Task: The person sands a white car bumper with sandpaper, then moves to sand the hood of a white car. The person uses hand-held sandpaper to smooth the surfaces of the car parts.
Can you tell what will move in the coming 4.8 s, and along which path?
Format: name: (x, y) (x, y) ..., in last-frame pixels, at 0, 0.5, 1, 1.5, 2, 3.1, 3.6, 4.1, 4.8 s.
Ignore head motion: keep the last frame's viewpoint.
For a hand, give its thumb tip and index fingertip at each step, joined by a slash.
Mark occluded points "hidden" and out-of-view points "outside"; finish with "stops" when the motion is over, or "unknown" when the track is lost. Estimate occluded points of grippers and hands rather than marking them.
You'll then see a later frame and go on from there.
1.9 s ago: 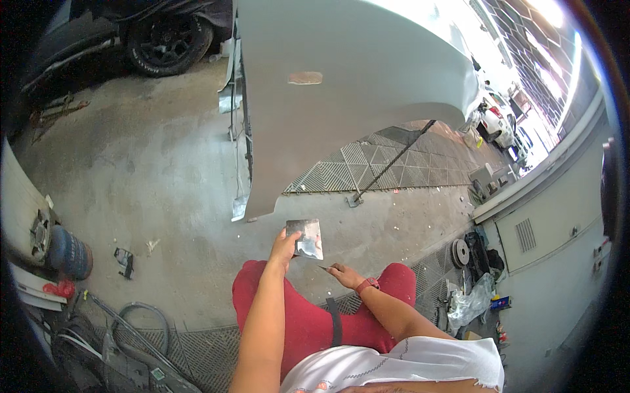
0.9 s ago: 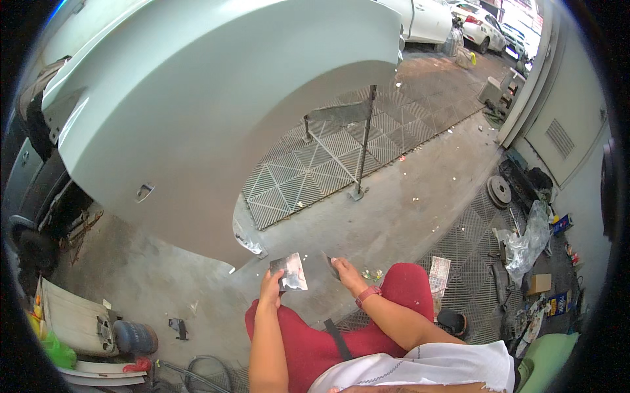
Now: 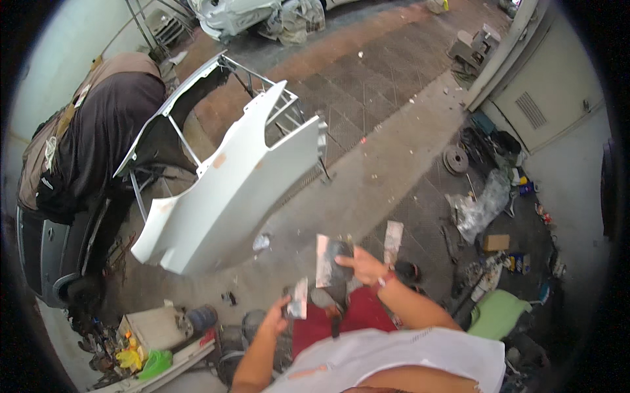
metal putty spreader with pink filler: (296, 300) (327, 206) (348, 75) (397, 30) (350, 7) outside (228, 15) (180, 33) (159, 41)
metal putty spreader with pink edge: (334, 261) (390, 188) (395, 73) (416, 25) (387, 5) (341, 14) (292, 6) (264, 23) hidden
left hand: (290, 297)/(296, 294) (319, 204)/(306, 189) (339, 74)/(335, 74) (384, 23)/(379, 25) (345, 2)/(340, 7) outside (222, 14)/(222, 21) (175, 31)/(175, 37) (155, 40)/(156, 44)
right hand: (337, 259)/(333, 247) (392, 204)/(385, 183) (407, 96)/(383, 79) (416, 31)/(409, 18) outside/(381, 3) (341, 14)/(339, 16) (295, 5)/(292, 7) (266, 20)/(265, 24) (222, 35)/(226, 36)

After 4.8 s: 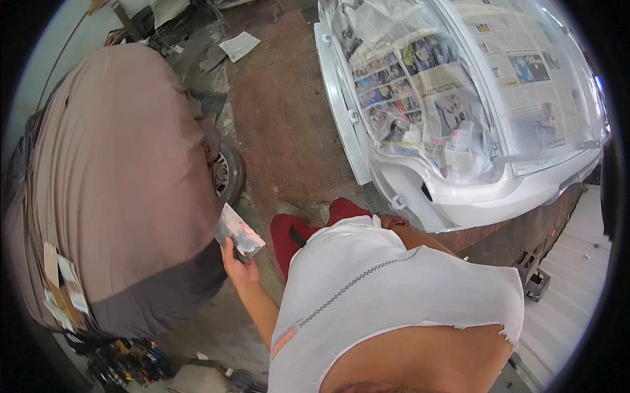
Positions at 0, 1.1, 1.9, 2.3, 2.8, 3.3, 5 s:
metal putty spreader with pink filler: (238, 233) (203, 35) outside outside outside outside outside
metal putty spreader with pink edge: hidden (329, 110) (319, 67) outside outside outside outside
left hand: (227, 239)/(226, 228) (195, 31)/(199, 34) outside outside outside outside outside
right hand: (377, 226)/(379, 219) (325, 115)/(331, 114) (315, 66)/(322, 70) outside outside outside outside

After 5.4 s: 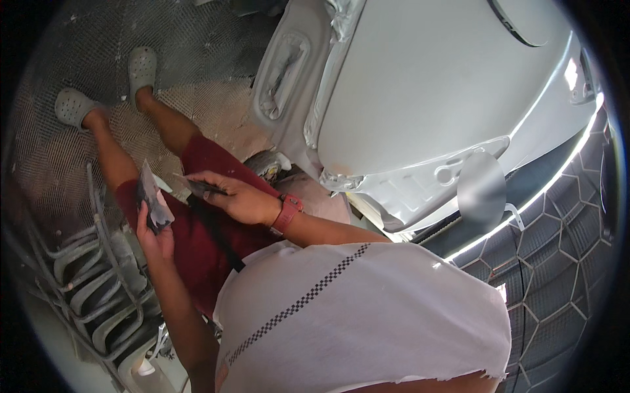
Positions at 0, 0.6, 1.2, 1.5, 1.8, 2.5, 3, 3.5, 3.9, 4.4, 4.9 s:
metal putty spreader with pink filler: (154, 198) (152, 194) (156, 194) (156, 193) (154, 194) (131, 196) (104, 199) (58, 182) hidden hidden hidden
metal putty spreader with pink edge: (200, 186) (190, 185) (193, 190) (194, 193) (194, 184) (190, 164) (161, 174) (99, 109) hidden hidden hidden
left hand: (141, 205)/(146, 192) (141, 203)/(145, 191) (143, 202)/(146, 192) (143, 201)/(148, 190) (141, 201)/(145, 188) (117, 204)/(122, 189) (90, 206)/(97, 193) (44, 192)/(51, 178) unknown
right hand: (206, 200)/(186, 180) (198, 197)/(182, 178) (199, 195)/(185, 177) (199, 195)/(184, 179) (199, 188)/(185, 172) (194, 168)/(182, 146) (161, 175)/(152, 149) (90, 110)/(93, 88) unknown

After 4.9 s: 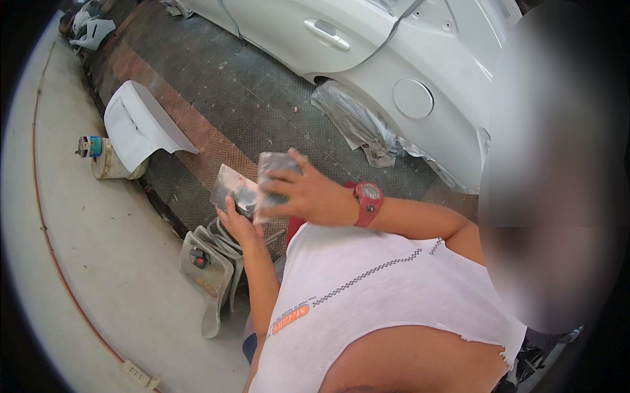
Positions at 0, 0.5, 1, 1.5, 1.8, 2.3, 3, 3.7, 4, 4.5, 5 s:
metal putty spreader with pink filler: (234, 192) (305, 174) (324, 152) (346, 127) (349, 118) (335, 112) (282, 108) (177, 69) (171, 56) (150, 36) (140, 19)
metal putty spreader with pink edge: (275, 185) (341, 160) (390, 146) (399, 138) (410, 146) (397, 117) (341, 94) (241, 49) (216, 26) (183, 3) outside
left hand: (229, 194)/(226, 186) (291, 172)/(286, 160) (319, 157)/(306, 143) (342, 132)/(320, 122) (349, 122)/(324, 114) (336, 113)/(308, 108) (273, 106)/(265, 101) (167, 68)/(171, 69) (162, 54)/(165, 59) (143, 35)/(145, 40) (133, 17)/(137, 21)
right hand: (291, 210)/(266, 214) (349, 182)/(331, 152) (398, 141)/(383, 125) (412, 133)/(404, 122) (413, 156)/(412, 132) (408, 124)/(393, 104) (344, 88)/(336, 77) (243, 43)/(243, 43) (215, 21)/(218, 24) (183, 1)/(186, 3) outside

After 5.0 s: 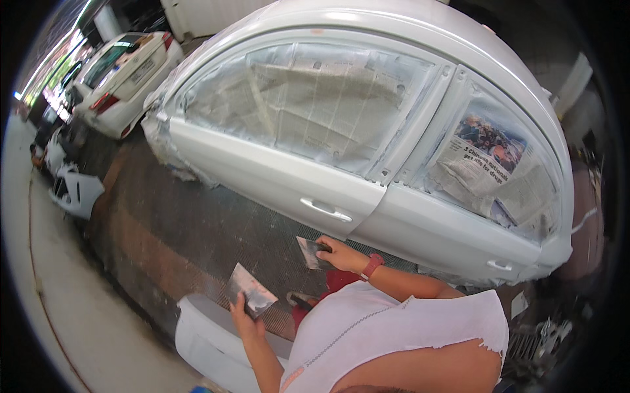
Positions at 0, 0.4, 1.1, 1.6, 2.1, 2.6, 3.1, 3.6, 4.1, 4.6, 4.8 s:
metal putty spreader with pink filler: (250, 291) (219, 245) (191, 110) (202, 45) (205, 55) (203, 68) (202, 66) (205, 55) (204, 47) stops
metal putty spreader with pink edge: (313, 253) (354, 264) (353, 274) hidden hidden hidden hidden hidden hidden hidden hidden
left hand: (238, 295)/(235, 287) (209, 246)/(210, 239) (179, 108)/(188, 105) (191, 45)/(200, 41) (201, 52)/(200, 53) (207, 62)/(205, 63) (211, 62)/(207, 60) (210, 60)/(204, 54) (209, 52)/(200, 44) stops
right hand: (318, 255)/(316, 247) (359, 270)/(360, 266) (353, 268)/(363, 273) unknown

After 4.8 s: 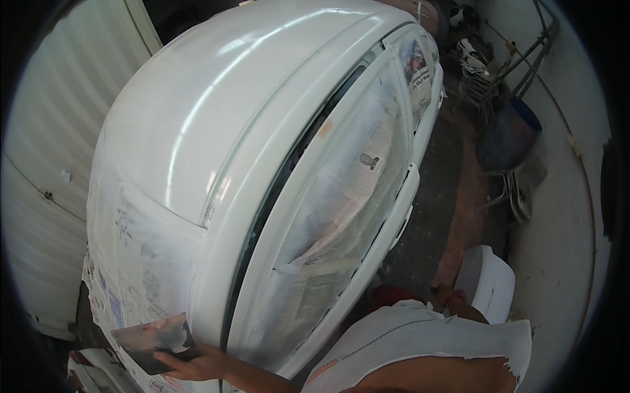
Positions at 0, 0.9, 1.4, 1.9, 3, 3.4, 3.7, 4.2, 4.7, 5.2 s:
metal putty spreader with pink filler: (156, 343) (152, 343) (148, 348) (157, 354) (156, 341) (155, 337) (154, 340) (158, 347) (156, 348) (181, 349)
left hand: (171, 345)/(150, 350) (153, 347)/(144, 343) (155, 348)/(141, 355) (173, 356)/(150, 360) (162, 350)/(151, 346) (173, 343)/(151, 345) (170, 342)/(148, 347) (173, 348)/(152, 353) (165, 346)/(147, 360) (184, 364)/(171, 356)
right hand: (435, 294)/(432, 288) (425, 271)/(431, 274) (430, 265)/(434, 267) (440, 266)/(443, 268) (420, 272)/(426, 274) (420, 273)/(425, 275) (423, 272)/(428, 275) (437, 271)/(440, 270) (438, 272)/(442, 269) (442, 267)/(447, 264)

